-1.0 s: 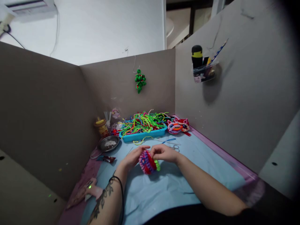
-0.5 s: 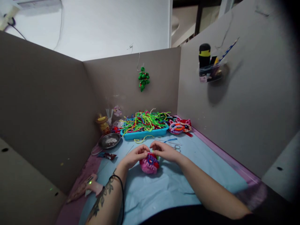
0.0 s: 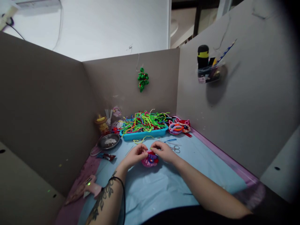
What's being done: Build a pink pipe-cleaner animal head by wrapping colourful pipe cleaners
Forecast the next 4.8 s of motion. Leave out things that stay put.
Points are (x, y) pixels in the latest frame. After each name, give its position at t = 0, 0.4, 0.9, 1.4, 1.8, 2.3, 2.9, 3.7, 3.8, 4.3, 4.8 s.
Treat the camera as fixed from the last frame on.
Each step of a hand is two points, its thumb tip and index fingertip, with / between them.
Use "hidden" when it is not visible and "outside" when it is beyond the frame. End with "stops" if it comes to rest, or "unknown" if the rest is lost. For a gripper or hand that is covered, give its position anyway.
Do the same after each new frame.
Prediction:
pink pipe-cleaner animal head with green trim: (150, 159) (151, 158) (150, 158) (149, 157) (149, 158) (151, 159) (150, 160) (150, 161) (150, 160) (149, 159) (150, 149)
left hand: (148, 154)/(147, 151) (150, 154)/(148, 153) (147, 151)/(146, 155) (145, 148)/(142, 153) (146, 149)/(143, 154) (150, 151)/(147, 156) (149, 152)/(148, 156) (149, 153)/(149, 156) (149, 153)/(149, 155) (148, 151)/(147, 153) (140, 143)/(139, 137)
right hand: (152, 149)/(151, 151) (151, 149)/(150, 151) (151, 149)/(151, 150) (154, 145)/(155, 146) (151, 146)/(152, 148) (150, 149)/(149, 151) (151, 152)/(151, 155) (151, 154)/(152, 157) (151, 153)/(152, 156) (149, 149)/(150, 154) (153, 143)/(154, 146)

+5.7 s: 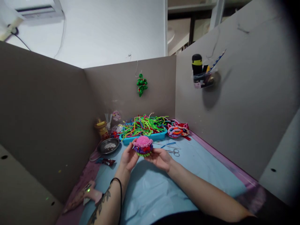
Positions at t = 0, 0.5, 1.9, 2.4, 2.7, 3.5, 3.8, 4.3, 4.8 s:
pink pipe-cleaner animal head with green trim: (143, 146) (142, 142) (139, 141) (139, 143) (145, 147) (142, 144) (145, 155) (145, 158) (146, 158)
left hand: (132, 142)/(136, 137) (129, 142)/(135, 137) (141, 146)/(127, 138) (134, 144)/(130, 136) (139, 148)/(136, 138) (137, 145)/(138, 150) (143, 152)/(143, 156) (144, 154)/(145, 154) (144, 153)/(145, 154)
right hand: (150, 150)/(148, 148) (149, 152)/(146, 149) (141, 146)/(143, 147) (147, 144)/(146, 146) (148, 140)/(146, 138) (154, 138)/(152, 134) (147, 149)/(143, 148) (148, 153)/(145, 153) (147, 153)/(146, 155)

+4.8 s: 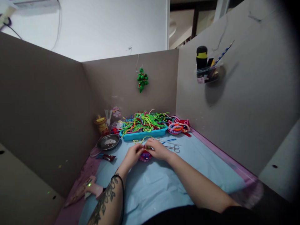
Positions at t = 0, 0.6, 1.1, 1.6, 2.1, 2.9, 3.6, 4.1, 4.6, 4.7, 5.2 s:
left hand: (144, 149)/(145, 150) (145, 151)/(146, 152) (144, 150)/(144, 151) (144, 151)/(144, 154) (144, 154)/(145, 155) (142, 155)/(143, 159) (145, 152)/(143, 159) (147, 152)/(144, 158) (146, 151)/(143, 157) (146, 151)/(143, 157) (146, 151)/(146, 156)

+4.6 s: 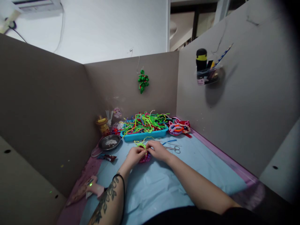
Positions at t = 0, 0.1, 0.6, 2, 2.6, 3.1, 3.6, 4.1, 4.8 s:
pink pipe-cleaner animal head with green trim: (145, 154) (145, 154) (145, 154) (144, 152) (143, 152) (146, 142) (150, 140) (148, 142) (142, 148)
left hand: (147, 151)/(144, 158) (147, 151)/(144, 158) (147, 152)/(146, 157) (147, 151)/(144, 154) (146, 151)/(144, 156) (144, 149)/(144, 150) (146, 151)/(146, 144) (147, 150)/(148, 148) (132, 139)/(138, 140)
right hand: (149, 149)/(147, 151) (149, 149)/(147, 150) (150, 149)/(147, 151) (151, 148)/(145, 151) (151, 149)/(145, 151) (153, 137)/(147, 134) (150, 139)/(151, 133) (147, 142)/(150, 136) (152, 135)/(148, 137)

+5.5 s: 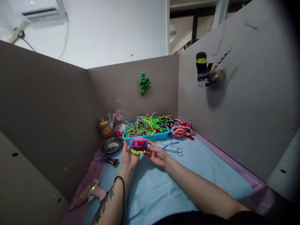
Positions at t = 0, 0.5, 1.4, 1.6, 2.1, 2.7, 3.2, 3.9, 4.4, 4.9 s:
pink pipe-cleaner animal head with green trim: (139, 146) (144, 142) (144, 142) (144, 142) (145, 141) (145, 141) (145, 140) (143, 143) (143, 149) (143, 155)
left hand: (127, 140)/(136, 140) (143, 150)/(135, 136) (145, 148)/(131, 138) (145, 148)/(130, 138) (142, 146)/(133, 137) (144, 148)/(134, 138) (145, 149)/(136, 138) (145, 147)/(135, 139) (139, 157)/(131, 141) unknown
right hand: (148, 147)/(146, 141) (151, 144)/(153, 139) (150, 144)/(153, 141) (150, 144)/(153, 141) (151, 143)/(154, 140) (151, 144)/(153, 141) (151, 146)/(153, 138) (148, 148)/(151, 140) (148, 155)/(146, 147) (151, 156)/(150, 152)

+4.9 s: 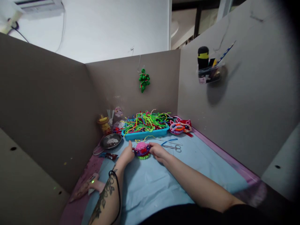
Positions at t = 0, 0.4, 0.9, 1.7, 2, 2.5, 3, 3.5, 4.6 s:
pink pipe-cleaner animal head with green trim: (142, 151) (142, 150) (142, 150) (138, 145) (138, 140) (142, 142) (141, 142) (140, 142) (143, 151)
right hand: (150, 151)/(148, 148) (152, 149)/(148, 141) (154, 148)/(147, 142) (148, 146)/(149, 142) (147, 143)/(146, 143) (147, 144)/(148, 144) (148, 143)/(150, 144) (148, 143)/(150, 139) (156, 132)/(159, 130)

